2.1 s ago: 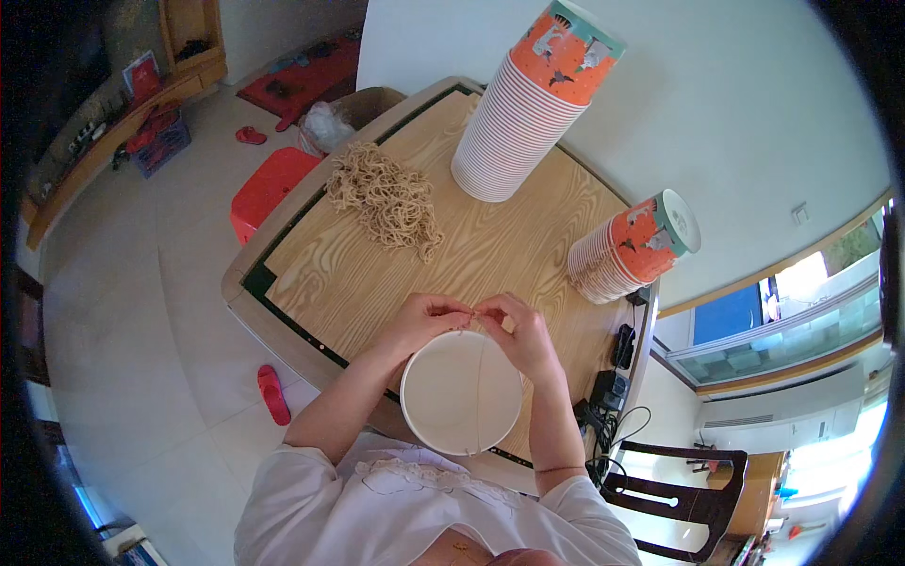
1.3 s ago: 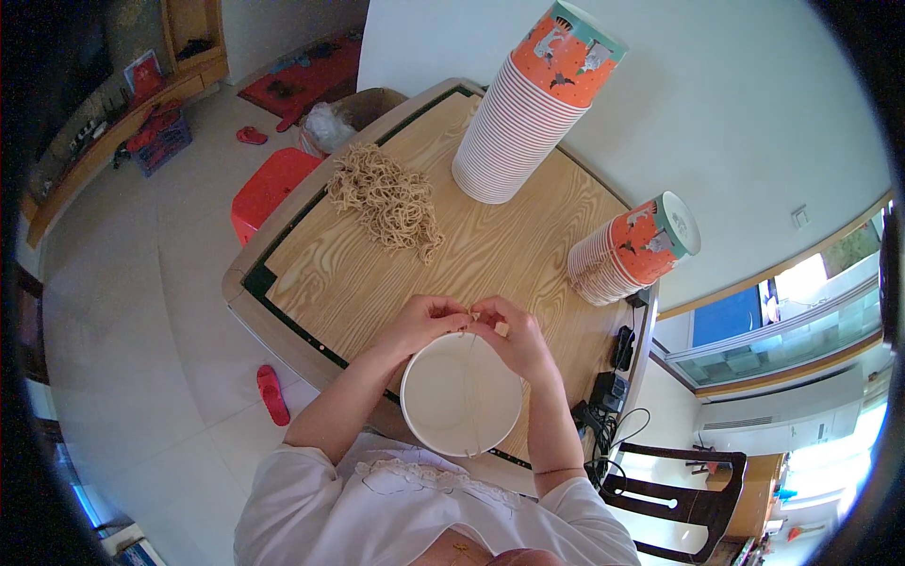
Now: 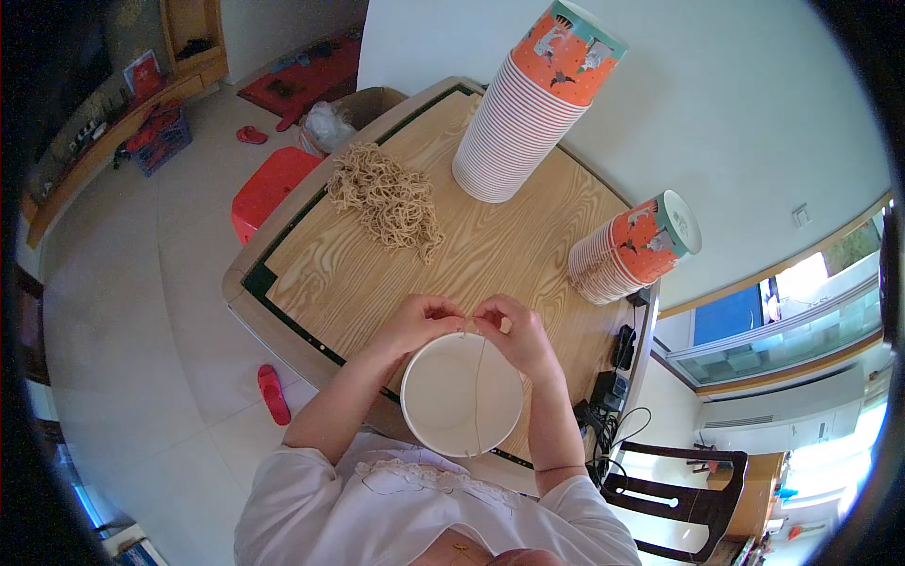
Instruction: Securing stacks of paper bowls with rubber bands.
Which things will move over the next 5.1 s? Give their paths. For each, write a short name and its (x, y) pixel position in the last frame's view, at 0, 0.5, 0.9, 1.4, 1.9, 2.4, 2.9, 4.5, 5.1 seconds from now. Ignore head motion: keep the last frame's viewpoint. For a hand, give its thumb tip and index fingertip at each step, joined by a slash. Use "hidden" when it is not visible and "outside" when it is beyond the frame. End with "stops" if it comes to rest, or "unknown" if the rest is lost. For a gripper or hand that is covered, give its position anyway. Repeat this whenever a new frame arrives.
orange and teal paper bowl: (461, 395) (461, 395) (461, 395) (462, 397) (461, 401) (451, 381) (511, 275) (646, 235) (646, 235)
thin tan elastic cord: (477, 382) (478, 382) (478, 382) (484, 384) (498, 378) (513, 400) (540, 295) hidden hidden
left hand: (462, 323)/(462, 322) (455, 326)/(454, 324) (453, 325)/(454, 324) (458, 328)/(459, 326) (449, 339)/(448, 337) (405, 346)/(395, 345) (460, 323)/(457, 285) (601, 260)/(598, 238) (552, 401)/(564, 381)
right hand: (478, 323)/(480, 312) (477, 327)/(476, 317) (476, 325)/(479, 318) (477, 325)/(481, 316) (496, 323)/(501, 314) (497, 351)/(496, 341) (564, 310)/(559, 281) (673, 313)/(688, 290) (611, 478)/(614, 479)

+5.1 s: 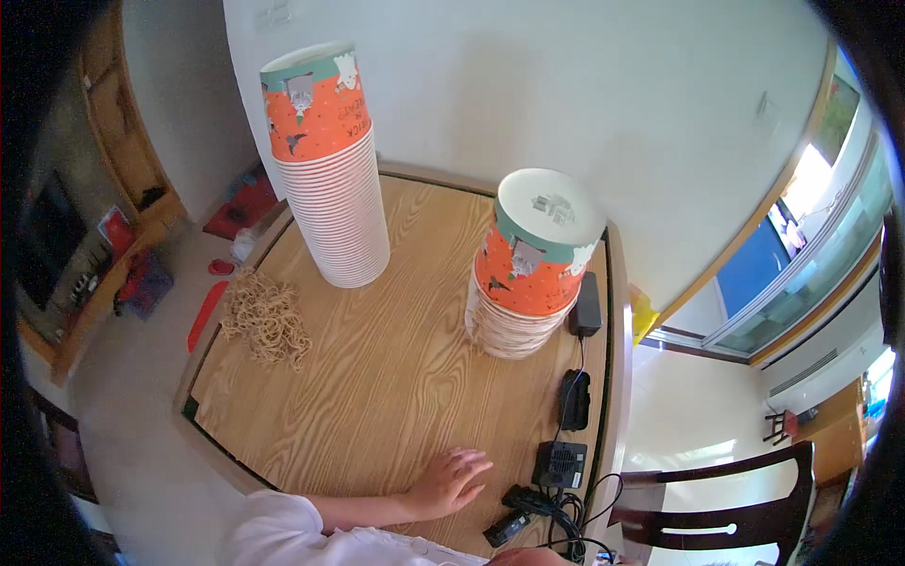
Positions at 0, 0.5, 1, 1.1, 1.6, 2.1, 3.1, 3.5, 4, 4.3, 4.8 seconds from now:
orange and teal paper bowl: (317, 103) (317, 103) (317, 103) (317, 103) (317, 103) (317, 103) (298, 72) (228, 3) (254, 411) (254, 431) (320, 393)
orange and teal paper bowl: hidden hidden hidden hidden hidden hidden hidden hidden (260, 433) (264, 455) (240, 435)
left hand: (482, 489)/(489, 465) (478, 489)/(486, 468) (477, 488)/(484, 469) (478, 490)/(486, 470) (483, 490)/(488, 467) (346, 491)/(336, 468) (345, 485)/(336, 468) (337, 482)/(329, 466) (256, 433)/(281, 418) (255, 439)/(285, 437) (211, 448)/(232, 453)
right hand: (653, 518)/(658, 516) (637, 525)/(642, 524) (647, 527)/(654, 529) (655, 524)/(661, 526) (763, 410)/(779, 401) (341, 81)/(352, 36) (338, 26)/(352, 17) outside (354, 409)/(365, 401) (347, 425)/(361, 424) (430, 381)/(422, 373)

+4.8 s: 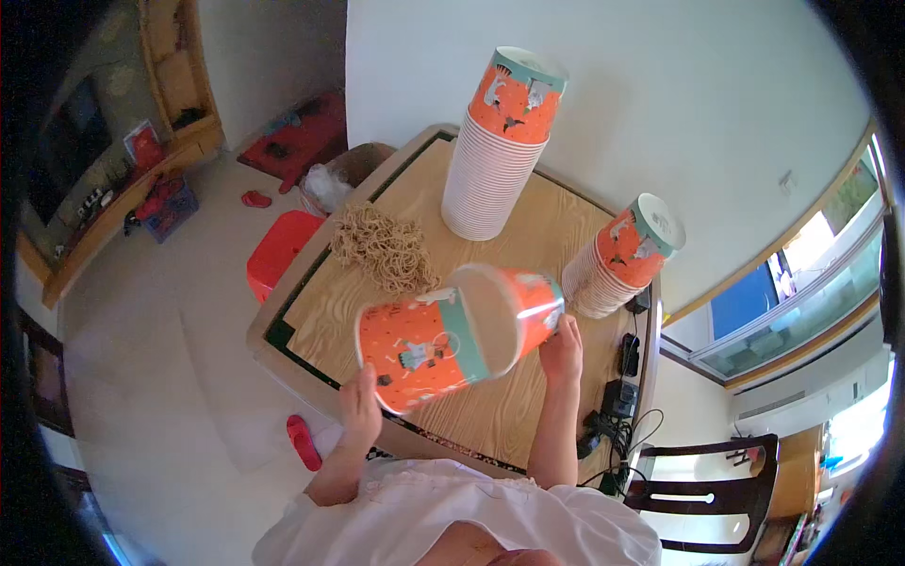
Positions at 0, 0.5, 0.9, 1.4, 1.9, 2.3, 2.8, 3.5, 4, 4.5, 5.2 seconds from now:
orange and teal paper bowl: (512, 314) (519, 280) (530, 280) stops
orange and teal paper bowl: (417, 351) (459, 344) (468, 356) (468, 356) (468, 356) (468, 356) (468, 356) (468, 356) (467, 359) (453, 378) (455, 379)
thin tan elastic cord: hidden hidden hidden (366, 330) (423, 429) (416, 411) (429, 414) (432, 414) (431, 414) (484, 340) (487, 336)
left hand: (368, 368)/(380, 374) (470, 400)/(463, 396) (380, 293)/(376, 288) (373, 390)/(370, 390) (382, 408)/(370, 409) (455, 323)/(458, 316) (475, 334)/(475, 321) (477, 338)/(476, 333) (472, 328)/(470, 330) (472, 341)/(469, 340) (481, 340)/(478, 339)
right hand: (564, 319)/(555, 313) (548, 309)/(540, 304) (545, 323)/(556, 315) (544, 330)/(553, 320) (549, 331)/(555, 321) (523, 316)/(526, 303) (488, 345)/(490, 324) (501, 331)/(501, 323) (495, 329)/(500, 321) (498, 346)/(503, 329) (499, 340)/(503, 330)

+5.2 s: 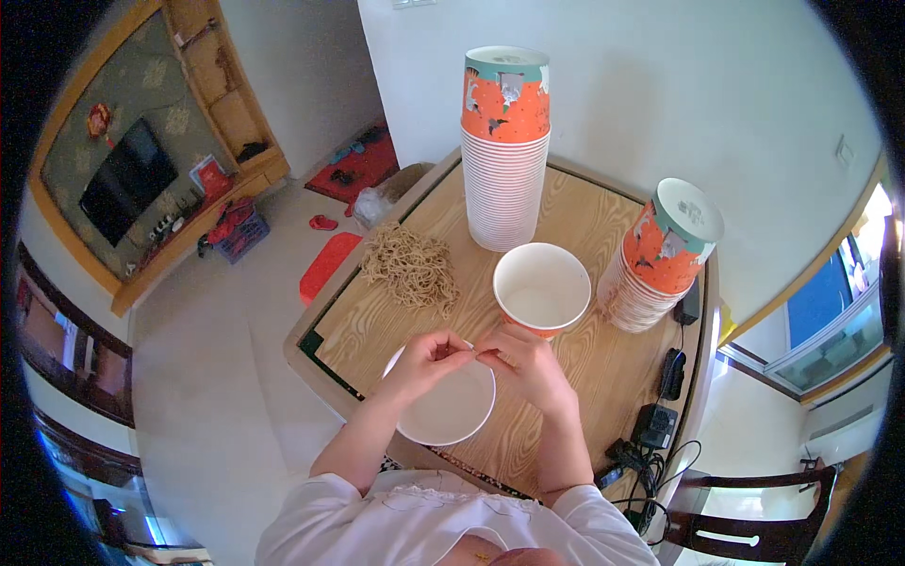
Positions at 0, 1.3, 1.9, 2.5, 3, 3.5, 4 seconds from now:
thin tan elastic cord: (474, 352) (388, 379) (390, 375) (388, 371) (387, 375) (386, 374) (390, 366)
left hand: (469, 356)/(468, 355) (462, 361)/(457, 360) (464, 357)/(461, 354) (458, 347)/(452, 346) (463, 350)/(463, 348) (466, 353)/(464, 349) (457, 352)/(451, 350)
right hand: (485, 356)/(487, 347) (493, 357)/(492, 351) (490, 352)/(482, 341) (486, 347)/(473, 331) (481, 356)/(478, 337) stops

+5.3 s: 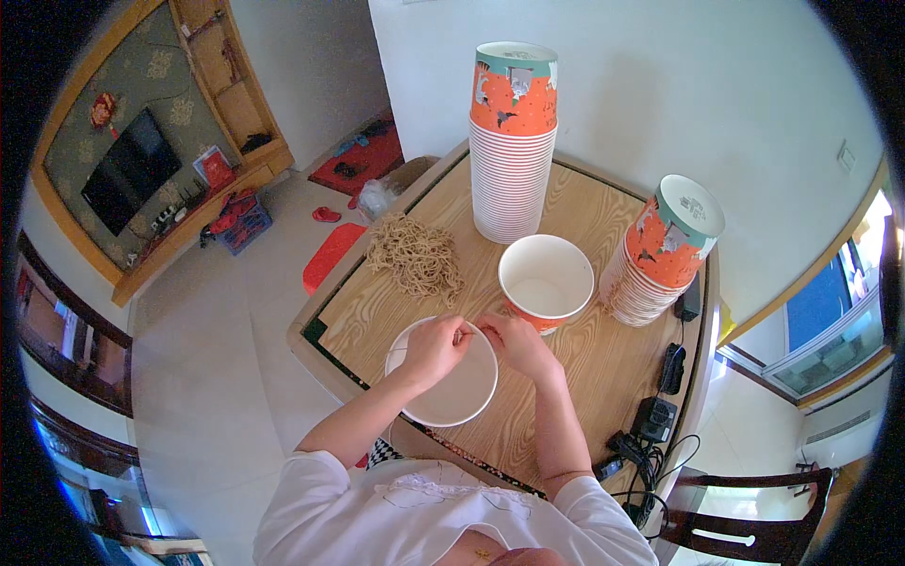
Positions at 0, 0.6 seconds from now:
thin tan elastic cord: (396, 351) (401, 429)
left hand: (468, 337)/(461, 335) (453, 327)/(449, 315)

